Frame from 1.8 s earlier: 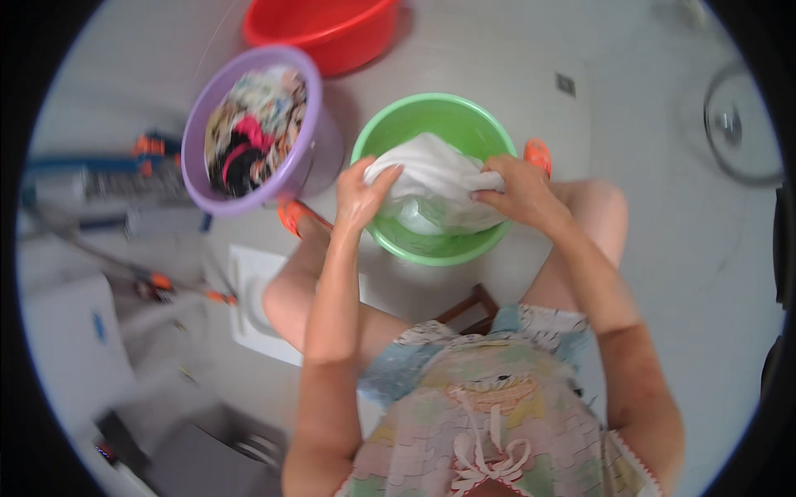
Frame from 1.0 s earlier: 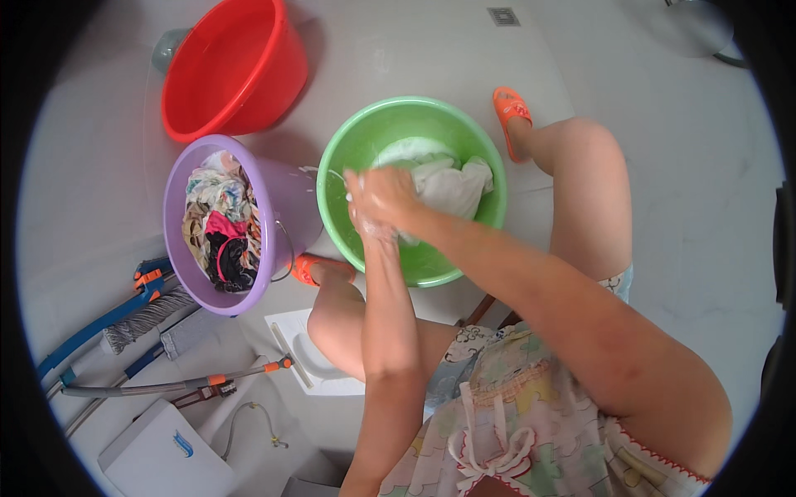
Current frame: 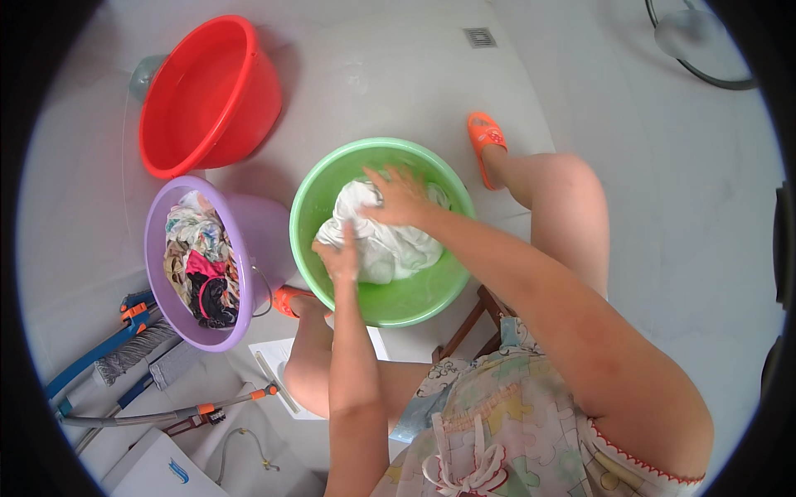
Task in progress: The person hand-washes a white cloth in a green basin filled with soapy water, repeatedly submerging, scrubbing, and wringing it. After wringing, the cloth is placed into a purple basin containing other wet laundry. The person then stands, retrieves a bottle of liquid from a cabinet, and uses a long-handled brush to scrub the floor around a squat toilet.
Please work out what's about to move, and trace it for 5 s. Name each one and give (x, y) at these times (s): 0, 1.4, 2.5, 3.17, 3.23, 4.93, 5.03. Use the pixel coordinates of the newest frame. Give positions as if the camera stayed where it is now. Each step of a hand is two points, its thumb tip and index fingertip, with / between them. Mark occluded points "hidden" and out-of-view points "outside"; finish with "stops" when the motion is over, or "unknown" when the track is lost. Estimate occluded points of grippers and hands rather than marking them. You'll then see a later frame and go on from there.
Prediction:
white cloth garment: (383, 236) (415, 260) (395, 238) (385, 228) (383, 229) (390, 254) (362, 259)
left hand: (344, 221)/(327, 225) (408, 247)/(397, 249) (342, 243)/(350, 244) (326, 241)/(355, 226) (324, 243)/(351, 236) (294, 254)/(293, 244) (269, 253)/(275, 241)
right hand: (365, 211)/(372, 178) (439, 195)/(439, 186) (383, 226)/(399, 196) (403, 169)/(405, 164) (398, 185)/(408, 165) (370, 185)/(358, 165) (378, 227)/(368, 211)

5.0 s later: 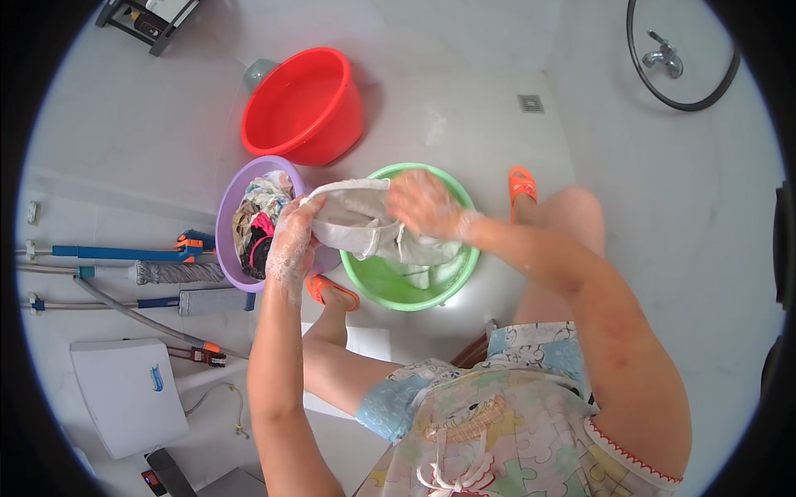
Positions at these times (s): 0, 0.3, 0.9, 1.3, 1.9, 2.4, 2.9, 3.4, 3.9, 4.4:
white cloth garment: (379, 226) (380, 228) (404, 232) (399, 239) (329, 198) (371, 218) (401, 240) (413, 249) (428, 259) (443, 275)
left hand: (322, 196)/(328, 197) (313, 200)/(323, 192) (330, 246)/(336, 233) (348, 265)/(328, 231) (240, 219)/(238, 190) (300, 190)/(314, 170) (408, 212)/(356, 169) (413, 244)/(379, 232) (419, 247)/(395, 239) (434, 266)/(424, 262)
right hand: (397, 212)/(392, 197) (427, 244)/(421, 222) (456, 163)/(456, 153) (451, 173)/(455, 165) (375, 94)/(370, 99) (371, 143)/(356, 151) (386, 184)/(376, 182) (427, 286)/(430, 238) (437, 283)/(448, 267) (443, 285)/(452, 276)

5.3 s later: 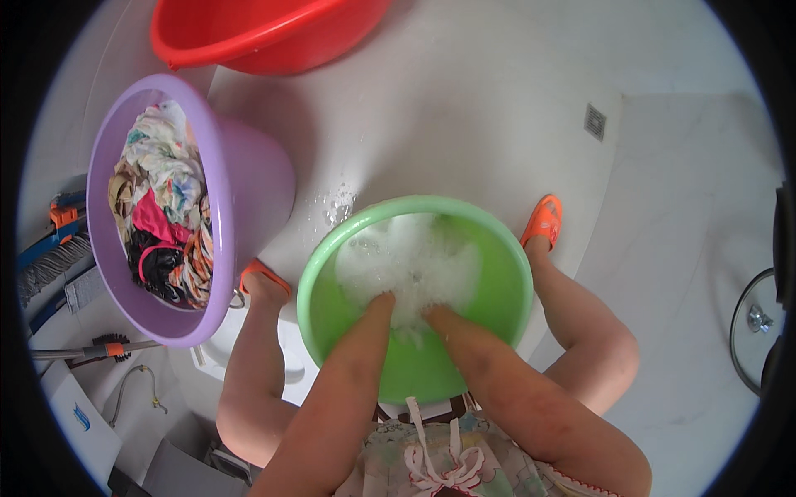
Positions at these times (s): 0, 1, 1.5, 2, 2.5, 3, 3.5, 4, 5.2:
white cloth garment: (408, 304) (400, 443) hidden hidden (509, 368) (419, 392) outside (410, 421) (451, 299)
right hand: (406, 304)/(410, 281) (431, 335)/(472, 260) (425, 430)/(539, 338) (455, 239)/(484, 193) outside/(643, 488) (472, 496)/(433, 496) outside outside (525, 316)/(532, 303)

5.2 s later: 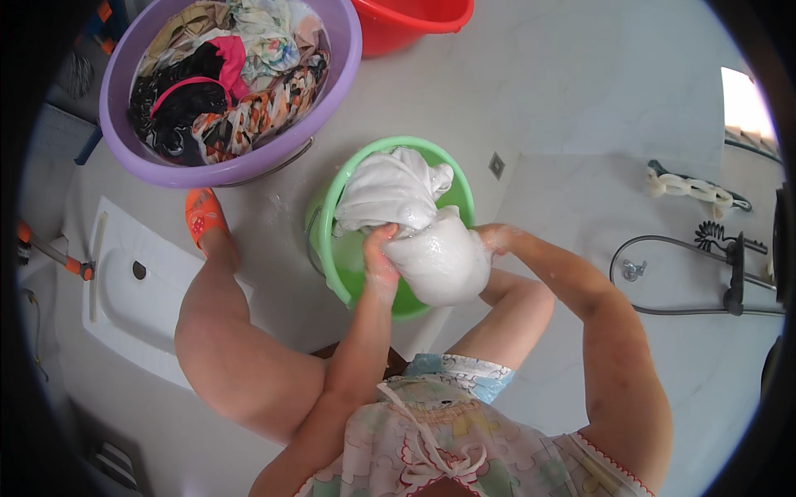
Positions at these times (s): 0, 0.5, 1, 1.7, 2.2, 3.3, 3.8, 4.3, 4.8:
white cloth garment: (417, 230) (416, 234) (437, 259) (460, 312) (510, 260) (469, 231) (452, 232) (461, 207) (532, 193)
left hand: (387, 226)/(394, 210) (371, 204)/(403, 190) (382, 210)/(412, 190) (439, 251)/(458, 231) (439, 228)/(465, 214) (416, 197)/(432, 184) (457, 242)/(449, 226) (498, 286)/(491, 242) (526, 275)/(534, 239)
right hand: (462, 256)/(462, 253) (458, 259)/(445, 248) (477, 315)/(510, 296) (478, 393)/(499, 375) (599, 275)/(579, 253) (552, 251)/(528, 234) (522, 232)/(490, 225) (479, 215)/(451, 222) unknown

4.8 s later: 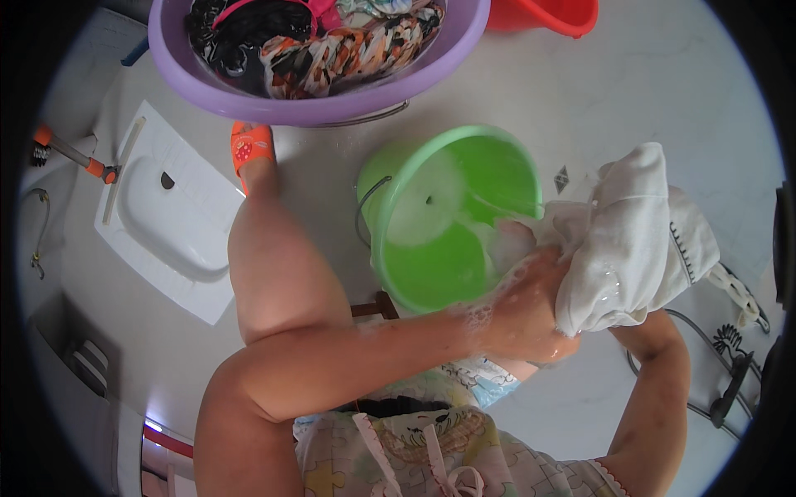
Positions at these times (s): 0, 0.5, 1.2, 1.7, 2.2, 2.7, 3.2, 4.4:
white cloth garment: (609, 242) (551, 223) (530, 256) (524, 245) (537, 258) (521, 258) (512, 263) (499, 279)
left hand: (575, 316)/(595, 287) (546, 272)/(549, 238) (546, 286)/(541, 264) (566, 277)/(547, 244) (570, 267)/(563, 262) (543, 248)/(537, 248) (553, 279)/(532, 246) (548, 257)/(541, 216)

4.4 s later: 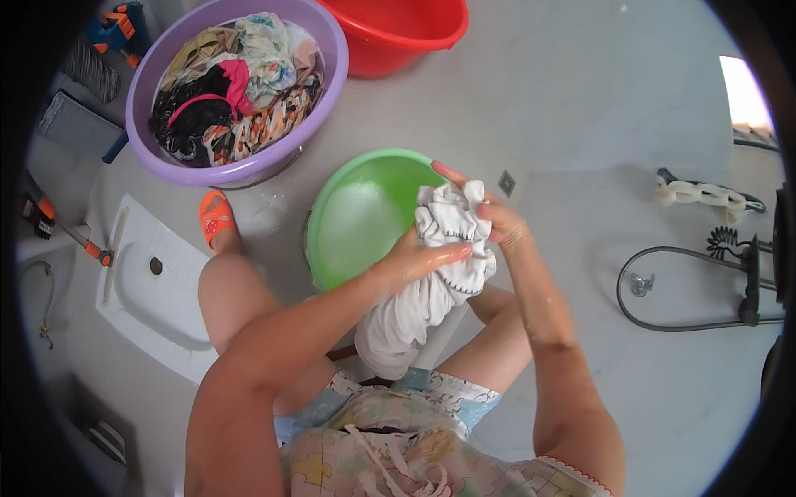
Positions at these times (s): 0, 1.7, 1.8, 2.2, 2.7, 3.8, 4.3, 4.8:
white cloth garment: (429, 280) (457, 270) (457, 272) (477, 251) (421, 189) (468, 263) (481, 263) (468, 240)
left hand: (467, 242)/(457, 213) (389, 132)/(433, 143) (391, 132)/(435, 143) (379, 110)/(415, 105) (391, 185)/(415, 136) (472, 328)/(492, 295) (468, 325)/(490, 269) (441, 310)/(446, 189)
right hand: (472, 208)/(434, 171) (499, 354)/(528, 321) (495, 361)/(516, 335) (528, 373)/(572, 326) (537, 224)/(522, 211) (414, 164)/(418, 181) (446, 182)/(430, 198) (493, 154)/(494, 147)

